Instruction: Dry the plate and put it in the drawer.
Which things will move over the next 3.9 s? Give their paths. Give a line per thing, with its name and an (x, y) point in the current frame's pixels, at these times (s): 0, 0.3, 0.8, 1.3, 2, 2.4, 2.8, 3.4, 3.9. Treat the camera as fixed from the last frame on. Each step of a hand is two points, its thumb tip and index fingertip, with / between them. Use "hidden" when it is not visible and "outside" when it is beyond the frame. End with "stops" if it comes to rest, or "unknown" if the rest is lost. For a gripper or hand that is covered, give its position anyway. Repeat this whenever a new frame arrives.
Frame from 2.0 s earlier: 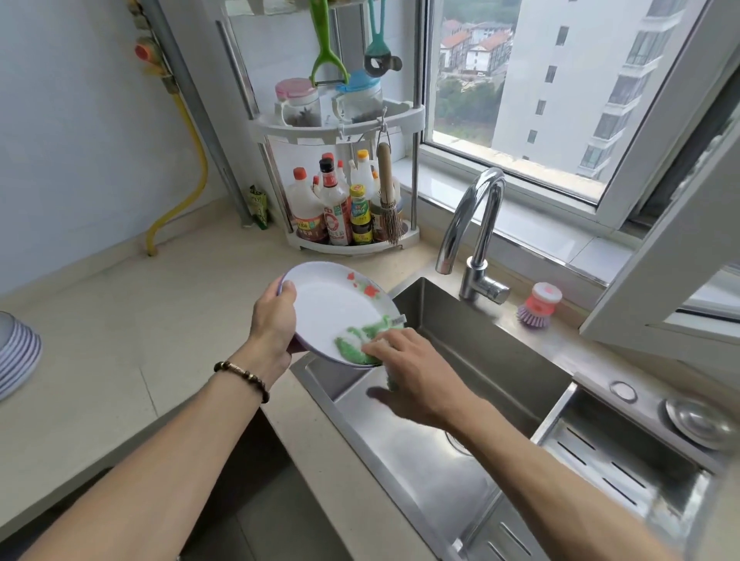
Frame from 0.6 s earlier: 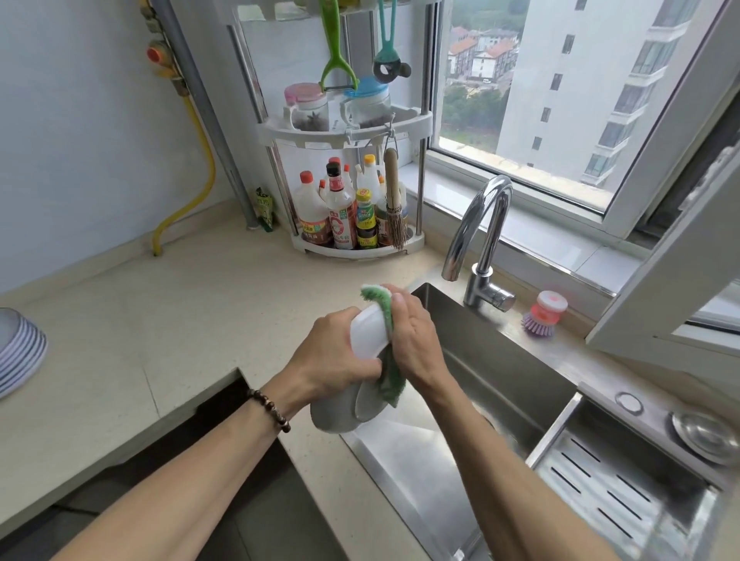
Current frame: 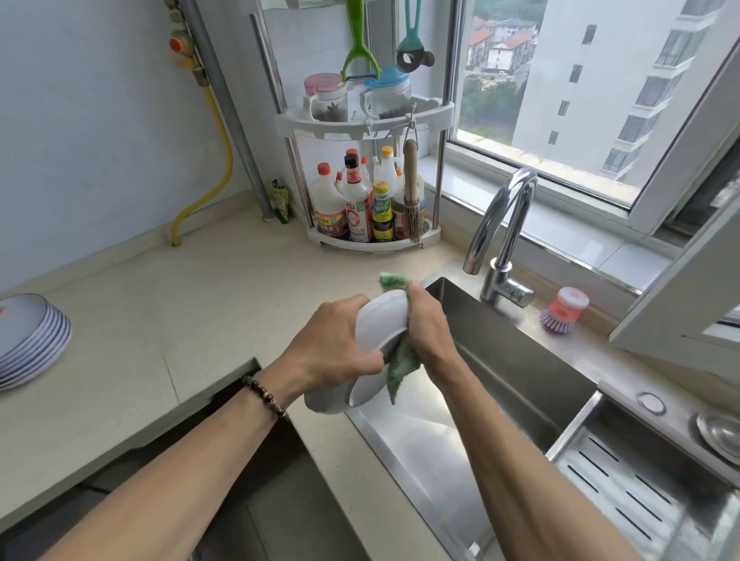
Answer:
white plate with red flowers: (361, 350) (369, 343) (352, 356) (360, 344) (358, 343) (367, 334) (362, 327) (356, 329) (356, 320)
green and white dishcloth: (400, 342) (406, 350) (399, 354) (393, 331) (418, 352) (405, 325) (393, 331) (414, 340) (383, 307)
left hand: (384, 354)/(378, 322) (389, 355)/(381, 318) (371, 356)/(381, 321) (388, 349)/(385, 311) (380, 357)/(383, 315) (389, 347)/(391, 303) (391, 333)/(385, 300) (379, 334)/(390, 286) (396, 320)/(391, 284)
right hand: (411, 278)/(377, 279) (418, 283)/(389, 291) (372, 278)/(372, 306) (400, 268)/(370, 271) (403, 273)/(406, 303) (417, 258)/(381, 262) (398, 255)/(380, 243) (415, 256)/(394, 279) (393, 257)/(369, 242)

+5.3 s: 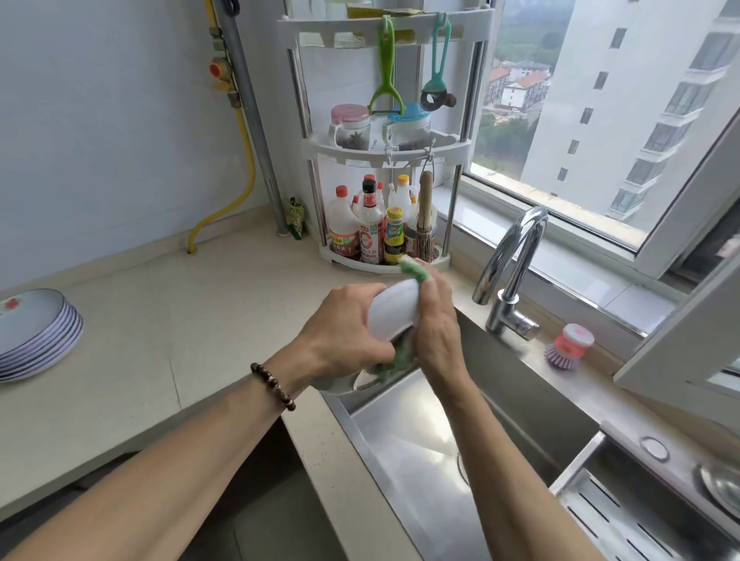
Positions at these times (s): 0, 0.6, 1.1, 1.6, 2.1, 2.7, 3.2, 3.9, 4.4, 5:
white plate with red flowers: (372, 337) (379, 342) (374, 345) (374, 345) (357, 358) (364, 344) (356, 338) (329, 315) (346, 346) (225, 447)
green and white dishcloth: (406, 327) (432, 358) (408, 335) (409, 349) (382, 331) (394, 312) (378, 295) (346, 312) (387, 341) (243, 341)
left hand: (398, 350)/(402, 309) (393, 357)/(396, 302) (396, 355)/(399, 311) (390, 362)/(398, 315) (387, 365)/(389, 322) (371, 332)/(365, 301) (371, 323)/(353, 295) (330, 299)/(309, 289) (345, 342)/(327, 304) (273, 407)/(265, 378)
right hand: (431, 276)/(401, 266) (437, 274)/(410, 300) (422, 274)/(389, 266) (426, 279)/(396, 295) (386, 284)/(370, 297) (396, 301)/(394, 268) (385, 295)/(387, 263) (354, 328)/(348, 296) (395, 281)/(379, 276) (260, 324)/(223, 331)

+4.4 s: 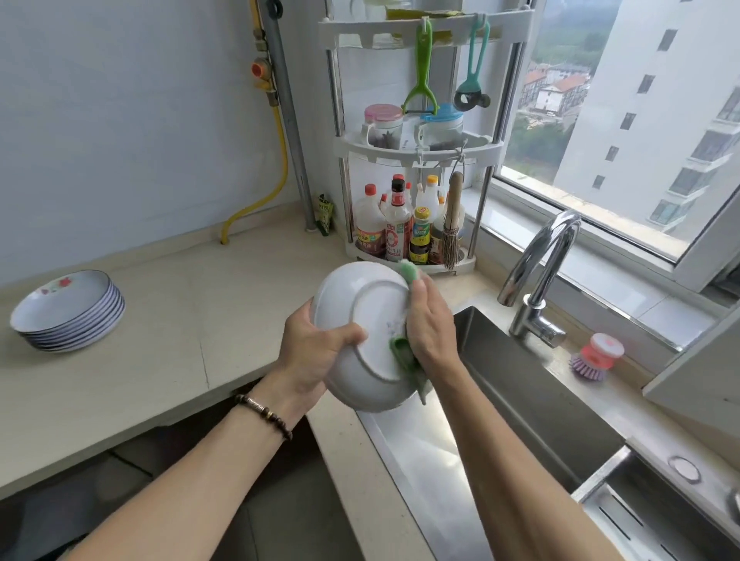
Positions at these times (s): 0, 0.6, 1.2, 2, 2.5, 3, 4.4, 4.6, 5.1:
white plate with red flowers: (370, 335) (256, 419) outside outside outside outside outside outside hidden
green and white dishcloth: (408, 335) (273, 325) outside outside outside outside outside outside (51, 397)
left hand: (369, 332)/(352, 296) (298, 389)/(292, 362) outside outside outside outside outside outside outside
right hand: (420, 277)/(403, 272) (290, 310)/(255, 315) outside outside outside outside outside outside (22, 359)/(59, 372)

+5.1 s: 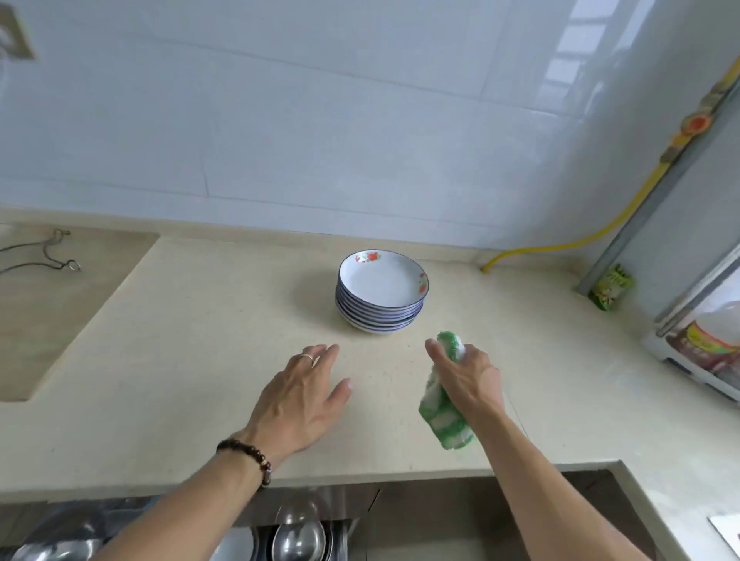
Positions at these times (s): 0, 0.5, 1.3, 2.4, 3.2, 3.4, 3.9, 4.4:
white plate with red flowers: (383, 279) (380, 284) (391, 278) outside outside outside outside outside
green and white dishcloth: (445, 396) (439, 302) (447, 290) outside outside outside outside outside
left hand: (350, 372)/(336, 340) (370, 282)/(347, 286) (376, 283)/(360, 273) outside outside outside outside outside
right hand: (434, 340)/(448, 368) (416, 272)/(429, 284) (434, 268)/(437, 268) outside outside outside outside outside

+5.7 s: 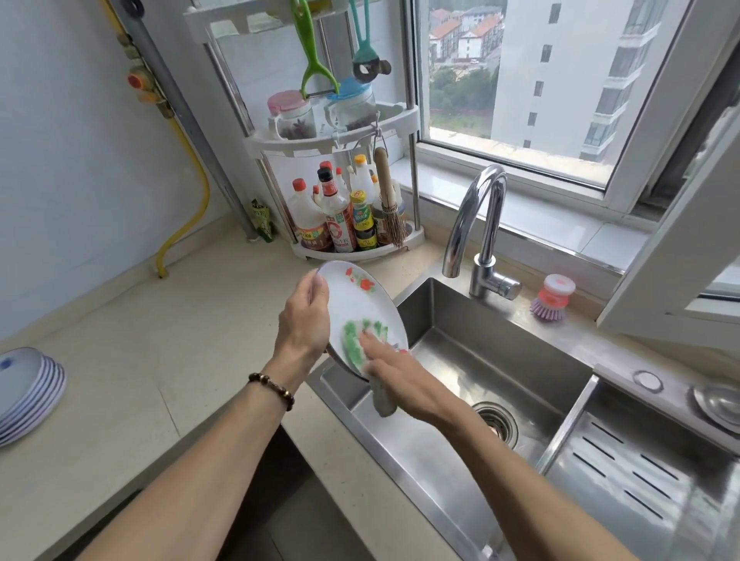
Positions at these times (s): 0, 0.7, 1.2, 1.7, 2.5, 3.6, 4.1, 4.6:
white plate with red flowers: (360, 320) (358, 321) (368, 336) (357, 323) (357, 335) (366, 319) (354, 317) (356, 318)
green and white dishcloth: (367, 350) (345, 354) (344, 370) (359, 366) (386, 361) (365, 373) (351, 356) (380, 342)
left hand: (322, 270)/(333, 267) (320, 276)/(330, 273) (321, 287)/(337, 281) (310, 283)/(321, 289) (303, 291)/(327, 297) (313, 305)/(321, 296) (297, 308)/(307, 296) (315, 287)/(320, 279)
right hand: (354, 370)/(345, 331) (347, 394)/(327, 325) (356, 410)/(327, 337) (344, 398)/(348, 344) (397, 393)/(370, 340) (375, 405)/(349, 341) (359, 403)/(332, 341) (398, 379)/(375, 340)

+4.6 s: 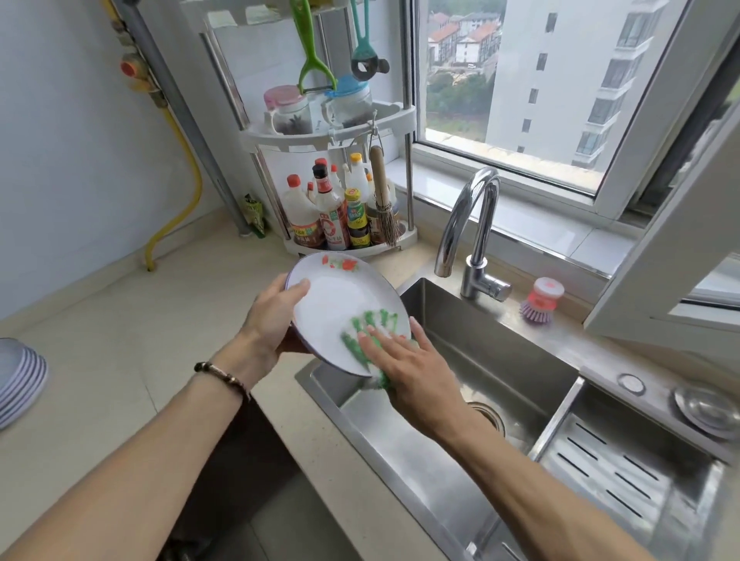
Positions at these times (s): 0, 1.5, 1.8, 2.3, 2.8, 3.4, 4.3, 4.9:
white plate with red flowers: (347, 313) (343, 316) (354, 308) (362, 331) (373, 369) (349, 367) (362, 340) (359, 350)
green and white dishcloth: (370, 339) (386, 327) (377, 353) (396, 368) (395, 329) (379, 322) (407, 338) (384, 301)
left hand: (306, 282)/(312, 274) (292, 278)/(307, 265) (302, 281)/(316, 275) (335, 371)/(348, 359) (389, 373)/(377, 346) (376, 367)/(362, 338) (378, 357)/(367, 308) (384, 357)/(374, 321)
right hand: (387, 377)/(365, 337) (378, 348)/(371, 311) (393, 365)/(366, 350) (416, 358)/(390, 346) (400, 285)/(396, 280) (383, 283)/(366, 306) (394, 281)/(378, 296) (385, 278)/(377, 280)

